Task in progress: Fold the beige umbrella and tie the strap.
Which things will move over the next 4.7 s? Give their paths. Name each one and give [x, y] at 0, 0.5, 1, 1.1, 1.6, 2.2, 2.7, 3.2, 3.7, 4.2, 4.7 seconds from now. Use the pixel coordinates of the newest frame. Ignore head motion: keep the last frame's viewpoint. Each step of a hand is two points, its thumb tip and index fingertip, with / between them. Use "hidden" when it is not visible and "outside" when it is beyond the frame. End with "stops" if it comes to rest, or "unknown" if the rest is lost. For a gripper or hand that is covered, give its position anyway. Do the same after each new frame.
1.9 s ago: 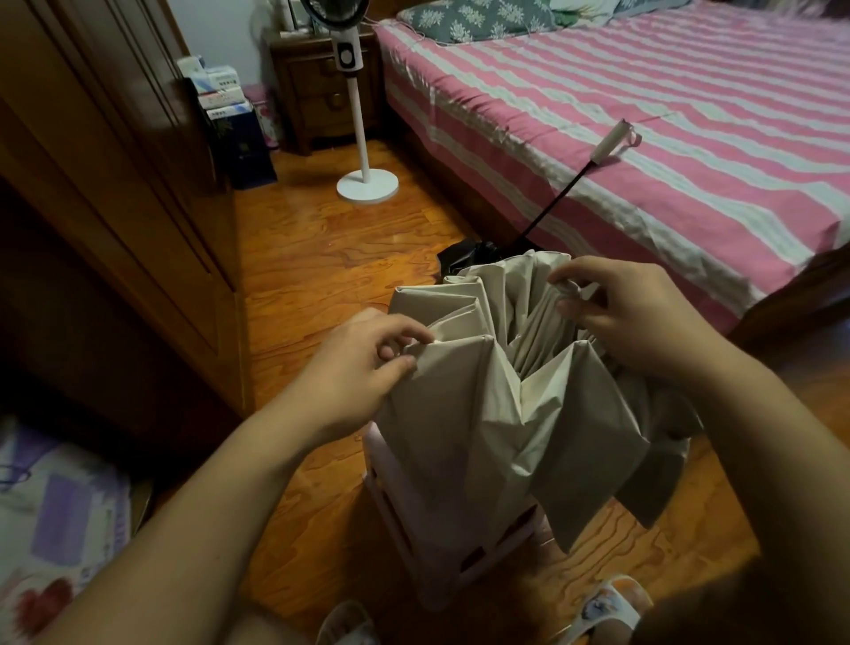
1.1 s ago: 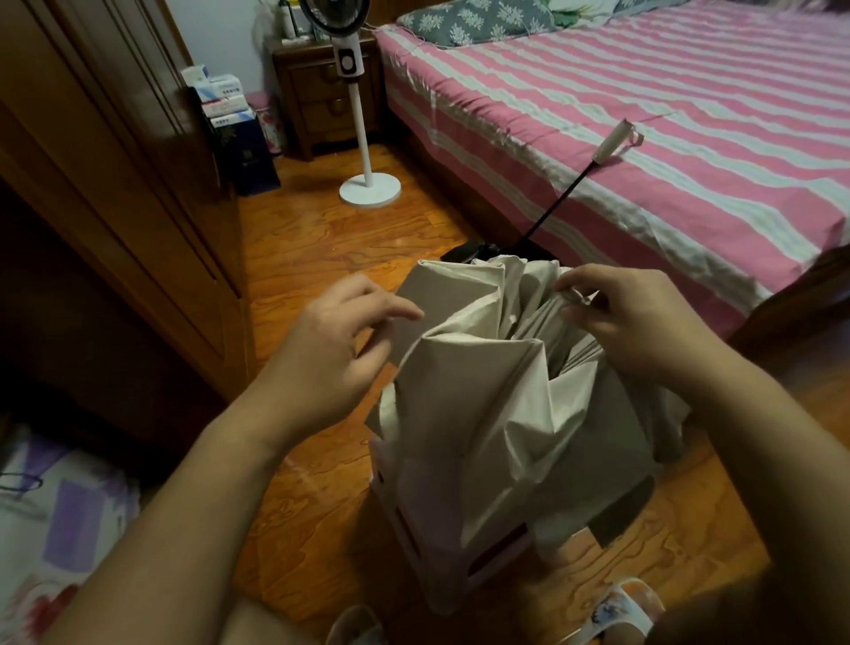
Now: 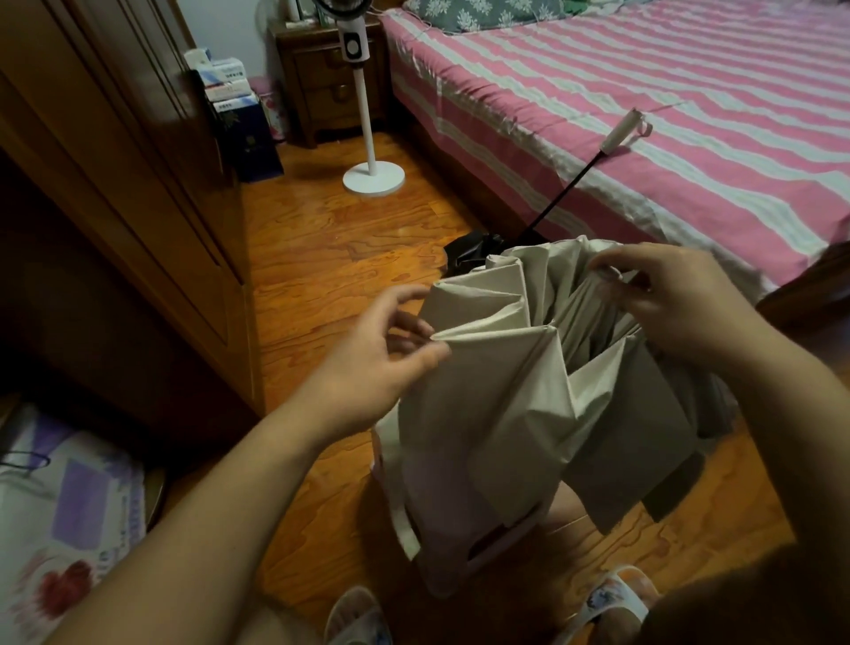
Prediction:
beige folding umbrella: [558, 372] [583, 354] [588, 358] [591, 359] [588, 359] [572, 357] [569, 362] [568, 361] [583, 358] stops
left hand: [444, 348]/[435, 291] [470, 391]/[452, 341] [433, 353]/[451, 342] [425, 348]/[450, 351] [337, 342]/[344, 330] [505, 361]/[505, 343] [439, 353]/[476, 345] [454, 343]/[458, 339] [484, 344]/[472, 280] [488, 337]/[484, 293] [480, 342]/[490, 327]
right hand: [601, 286]/[585, 264] [624, 270]/[617, 249] [627, 281]/[611, 257] [634, 279]/[622, 254] [629, 280]/[620, 255] [589, 276]/[585, 258] [591, 277]/[587, 258] [601, 270]/[601, 258] [602, 277]/[610, 261] [610, 279]/[618, 263] [620, 279]/[629, 264]

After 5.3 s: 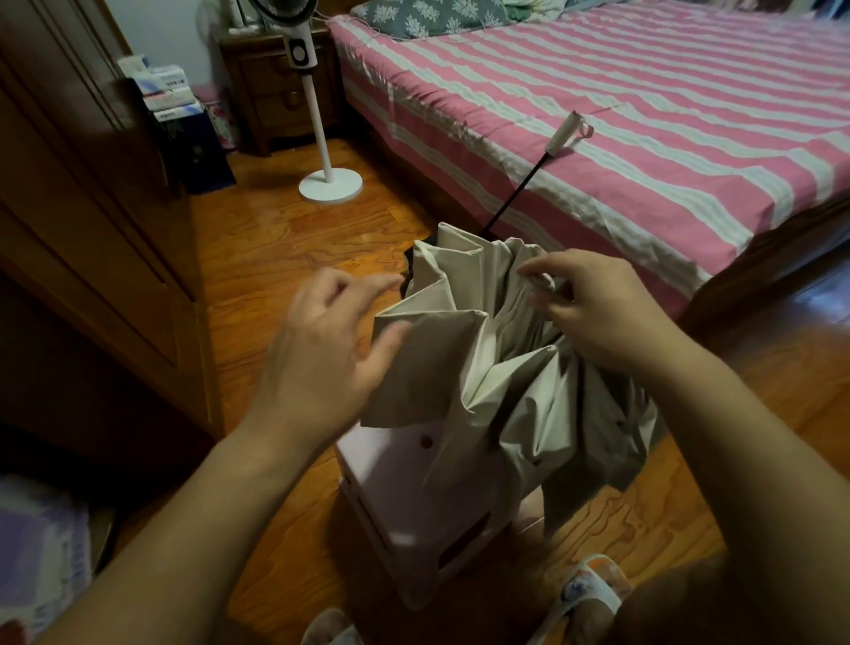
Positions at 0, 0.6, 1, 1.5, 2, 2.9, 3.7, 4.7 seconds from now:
beige folding umbrella: [521, 356] [521, 355] [520, 363] [519, 365] [516, 361] [525, 360] [513, 374] [533, 369]
left hand: [407, 323]/[401, 273] [390, 361]/[398, 344] [393, 365]/[410, 348] [382, 365]/[400, 355] [358, 364]/[372, 354] [446, 386]/[457, 343] [375, 332]/[413, 307] [434, 371]/[449, 298]
right hand: [530, 289]/[512, 266] [553, 273]/[545, 257] [537, 282]/[532, 263] [548, 278]/[541, 256] [523, 279]/[517, 257] [518, 276]/[515, 255] [524, 287]/[518, 274] [524, 295]/[515, 278]

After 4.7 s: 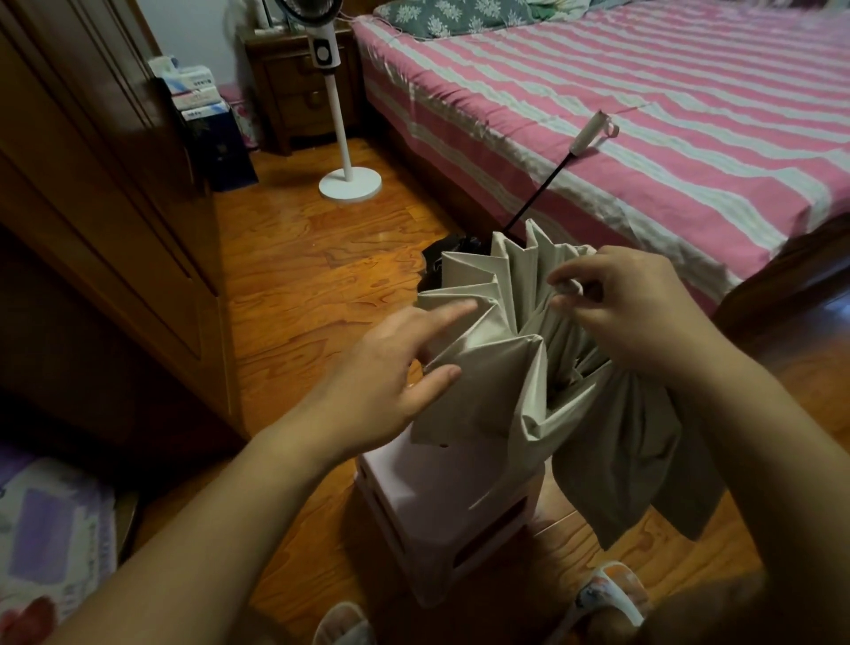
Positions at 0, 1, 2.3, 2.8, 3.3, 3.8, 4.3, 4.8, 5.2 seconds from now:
left hand: [460, 368]/[477, 295] [445, 372]/[460, 350] [433, 366]/[438, 336] [453, 364]/[477, 309] [423, 365]/[432, 355] [429, 358]/[424, 355] [423, 359]/[428, 334] [419, 354]/[425, 355] [414, 353]/[411, 356]

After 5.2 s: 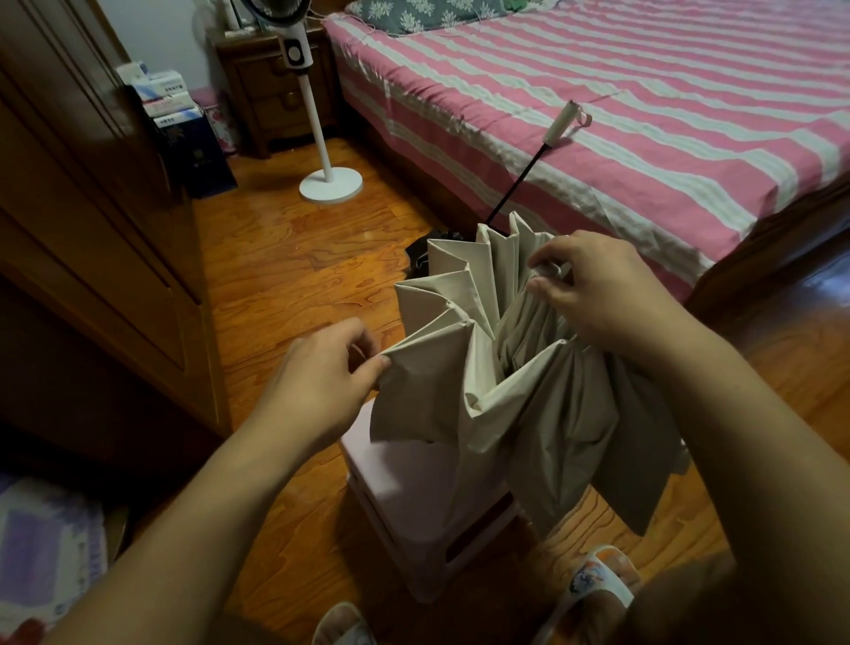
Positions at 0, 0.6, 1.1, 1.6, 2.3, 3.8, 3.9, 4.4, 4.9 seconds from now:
left hand: [387, 352]/[383, 356] [483, 393]/[477, 362] [432, 388]/[439, 386] [417, 381]/[430, 371] [422, 373]/[420, 337] [411, 349]/[411, 350] [408, 350]/[406, 358] [415, 366]/[423, 358] [399, 354]/[413, 331]
right hand: [527, 277]/[527, 265] [524, 269]/[525, 258] [540, 264]/[543, 254] stops

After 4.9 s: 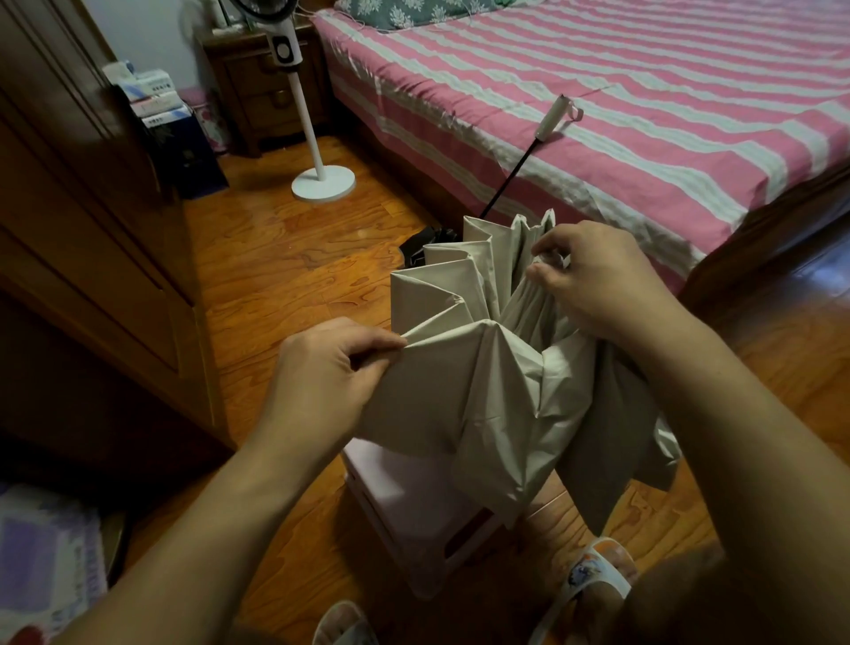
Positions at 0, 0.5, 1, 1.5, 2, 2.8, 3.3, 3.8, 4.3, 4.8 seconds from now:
beige folding umbrella: [526, 356] [518, 360] [530, 353] [537, 351] [530, 350] [527, 354] [519, 364] [503, 358] [514, 345] [509, 368]
left hand: [393, 351]/[406, 329] [362, 334]/[370, 332] [476, 393]/[451, 380] [457, 373]/[456, 364] [483, 389]/[492, 371] [452, 384]/[463, 337] [382, 357]/[404, 334] [348, 317]/[351, 312] [432, 366]/[446, 332] [384, 359]/[391, 350]
right hand: [528, 261]/[531, 247] [522, 278]/[506, 258] [523, 271]/[514, 252] [532, 267]/[523, 252] [522, 268]/[513, 250] [521, 269]/[516, 254] [527, 265]/[528, 243] [515, 271]/[504, 252] [511, 267]/[504, 252] [539, 270]/[537, 263]

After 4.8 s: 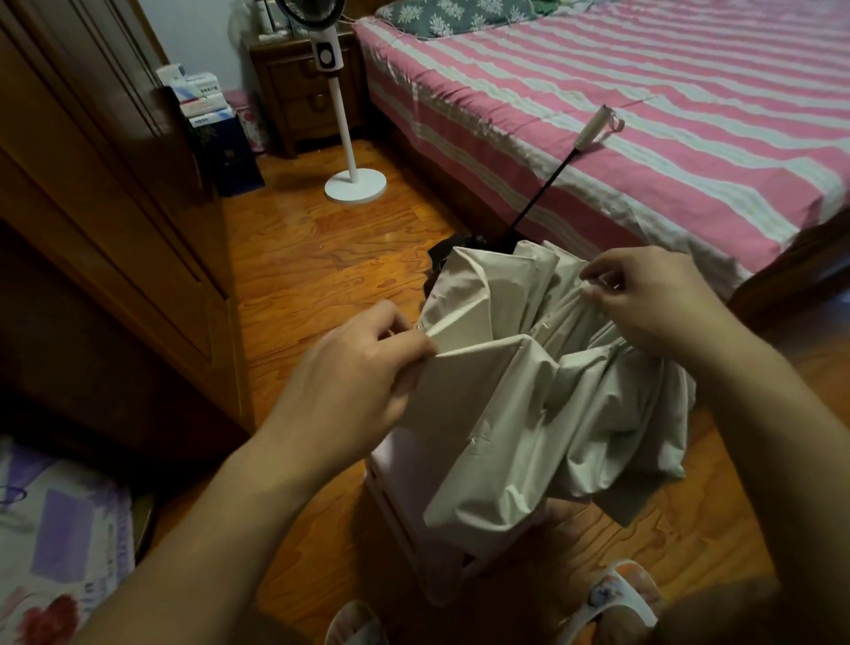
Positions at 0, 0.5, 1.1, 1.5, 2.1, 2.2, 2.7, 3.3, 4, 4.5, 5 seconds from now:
beige folding umbrella: [547, 379] [552, 358] [548, 353] [563, 351] [560, 353] [560, 354] [556, 355] [558, 352] [560, 372] [569, 355] [559, 358]
left hand: [426, 362]/[431, 353] [400, 356]/[428, 350] [400, 355]/[407, 336] [436, 365]/[437, 294] [464, 349]/[469, 319] [464, 357]/[463, 317] [408, 347]/[415, 339] [507, 370]/[521, 318] [488, 394]/[469, 395] [478, 386]/[472, 335] [507, 382]/[497, 375]
right hand: [582, 282]/[579, 275] [556, 276]/[556, 266] [556, 271]/[559, 255] [555, 273]/[558, 258] [558, 274]/[558, 259] [559, 275]/[559, 259] [562, 276]/[563, 262] [552, 276]/[555, 261] [585, 268]/[587, 252] [579, 275]/[582, 265] [571, 271]/[573, 261]

